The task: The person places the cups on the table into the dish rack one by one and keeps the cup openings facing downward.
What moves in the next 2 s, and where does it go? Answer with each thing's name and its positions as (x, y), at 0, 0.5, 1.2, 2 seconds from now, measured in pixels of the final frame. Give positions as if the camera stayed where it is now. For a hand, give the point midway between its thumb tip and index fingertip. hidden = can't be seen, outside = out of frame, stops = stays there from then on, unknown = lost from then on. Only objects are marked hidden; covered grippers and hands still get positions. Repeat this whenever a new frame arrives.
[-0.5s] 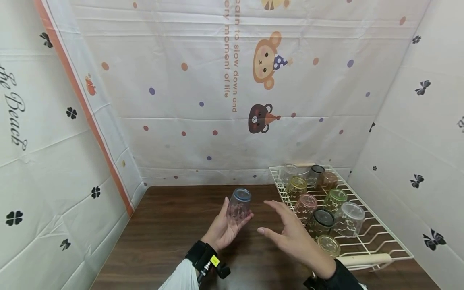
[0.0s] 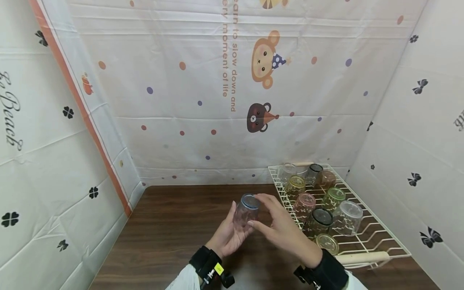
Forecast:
blue-gray transparent glass cup: (246, 211) (257, 218) (334, 209) (361, 231)
left hand: (244, 204) (255, 211) (247, 218) (232, 217)
right hand: (254, 211) (254, 213) (337, 202) (363, 223)

